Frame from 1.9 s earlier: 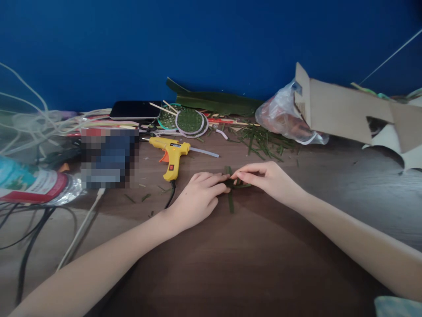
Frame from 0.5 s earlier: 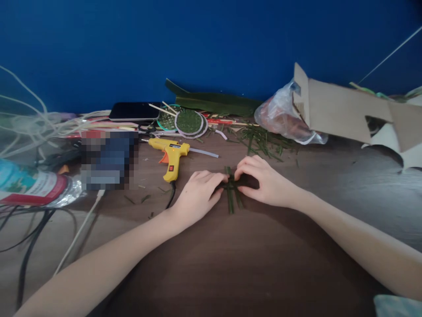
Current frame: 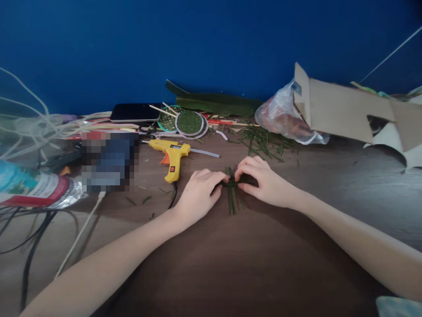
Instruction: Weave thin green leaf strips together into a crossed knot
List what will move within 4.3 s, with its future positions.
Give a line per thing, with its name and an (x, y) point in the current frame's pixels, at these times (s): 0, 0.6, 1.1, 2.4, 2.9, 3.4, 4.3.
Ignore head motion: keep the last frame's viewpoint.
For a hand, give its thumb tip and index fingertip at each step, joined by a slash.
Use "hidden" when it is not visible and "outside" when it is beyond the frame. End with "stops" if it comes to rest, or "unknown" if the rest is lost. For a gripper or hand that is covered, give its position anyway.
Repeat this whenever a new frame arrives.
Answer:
left hand: (218, 185)/(227, 183) (222, 193)/(229, 189) (221, 193)/(234, 185) (219, 191)/(230, 181) (216, 186)/(226, 181) (220, 187)/(227, 181) (218, 190)/(227, 191)
right hand: (240, 184)/(239, 184) (235, 186)/(233, 177) (236, 187)/(236, 179) (239, 184)/(239, 186) (237, 183)/(239, 184) (235, 187)/(238, 183) (244, 182)/(238, 188)

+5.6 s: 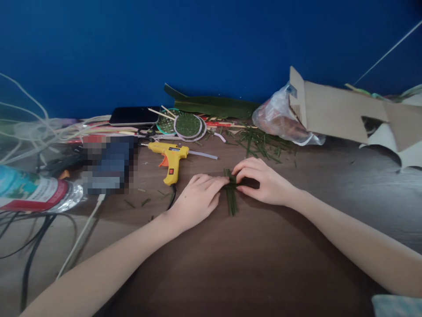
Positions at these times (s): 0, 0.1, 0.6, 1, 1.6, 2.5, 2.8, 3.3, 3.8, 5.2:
right hand: (239, 186)/(240, 186) (240, 186)/(241, 186) (239, 187)/(240, 186) (238, 186)/(236, 185) (240, 183)/(234, 185) (239, 182)/(235, 186) (240, 183)/(236, 186) (239, 185)/(237, 190) (236, 190)/(236, 189) (256, 162)/(249, 158)

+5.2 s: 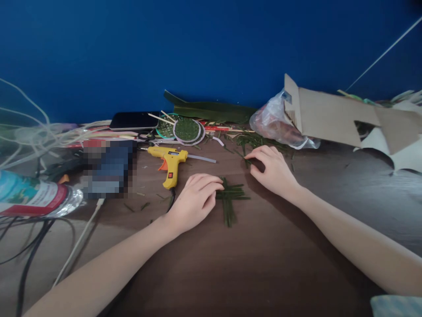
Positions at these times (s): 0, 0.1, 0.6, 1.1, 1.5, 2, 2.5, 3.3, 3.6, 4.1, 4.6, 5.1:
thin green leaf strip: (239, 154) (239, 154) (244, 152) (252, 154) (247, 156) (247, 156) (228, 176) (216, 197) (216, 203) (217, 182) (229, 178) hidden
left hand: (213, 191)/(223, 191) (212, 189)/(221, 190) (208, 186)/(217, 186) (207, 186)/(216, 184) (202, 183)/(213, 181) (210, 187)/(217, 187) (206, 184)/(213, 187) (210, 188)/(214, 193) (209, 189)/(213, 193) (204, 188)/(208, 191) (195, 196)/(194, 203) (204, 217)/(204, 217)
right hand: (254, 165)/(247, 162) (257, 164)/(250, 162) (255, 158)/(257, 162) (261, 150)/(263, 150) (256, 154)/(252, 152) (254, 155)/(253, 157) (244, 178)/(247, 182) (236, 176)/(234, 182) (232, 178)/(232, 183) (223, 195)/(227, 197) (220, 192)/(227, 193) (219, 201)/(229, 194)

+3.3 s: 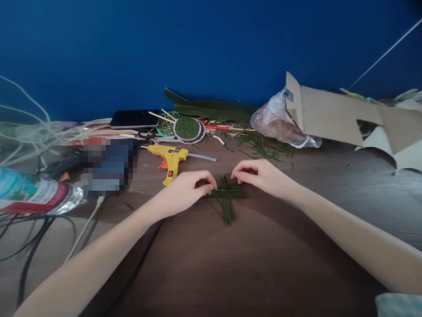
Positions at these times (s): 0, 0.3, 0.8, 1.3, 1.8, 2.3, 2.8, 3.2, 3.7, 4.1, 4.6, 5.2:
thin green leaf strip: (216, 195) (216, 201) (217, 181) (229, 176) hidden hidden hidden hidden hidden hidden hidden hidden
left hand: (210, 187)/(214, 192) (209, 187)/(213, 191) (204, 186)/(208, 189) (195, 194)/(194, 202) (203, 216)/(204, 215) (207, 213)/(219, 200) (213, 216)/(221, 200) (213, 217)/(220, 199) (215, 218)/(221, 201) (214, 216)/(221, 201) (204, 194)/(214, 189) (201, 189)/(212, 186)
right hand: (236, 175)/(234, 180) (232, 177)/(232, 181) (223, 193)/(227, 196) (220, 190)/(227, 192) (219, 199)/(229, 192) (222, 198)/(230, 193) (234, 175)/(228, 175) (227, 171)/(220, 175) (225, 172)/(220, 177) (224, 177)/(221, 177) (232, 192)/(236, 191) (226, 196)/(224, 201)

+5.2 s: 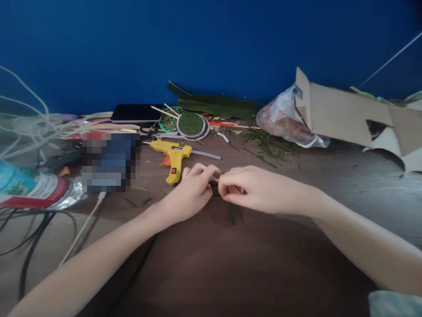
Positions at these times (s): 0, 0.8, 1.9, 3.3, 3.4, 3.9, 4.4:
left hand: (206, 186)/(217, 184) (221, 180)/(217, 186) stops
right hand: (232, 194)/(231, 200) (243, 187)/(229, 195) (242, 191)/(216, 192) (222, 192)/(216, 194) stops

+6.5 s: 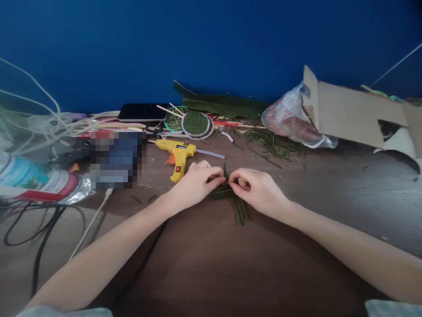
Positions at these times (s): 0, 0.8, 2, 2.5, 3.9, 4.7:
left hand: (224, 179)/(218, 185) (223, 176)/(217, 185) (223, 178)/(219, 184) (224, 187)/(222, 186) (226, 189)/(228, 189) (224, 182)/(225, 185)
right hand: (234, 183)/(234, 186) (221, 191)/(219, 193) (236, 182)/(238, 185) (235, 179)/(237, 181) (232, 184)/(236, 185) (246, 256)/(236, 259)

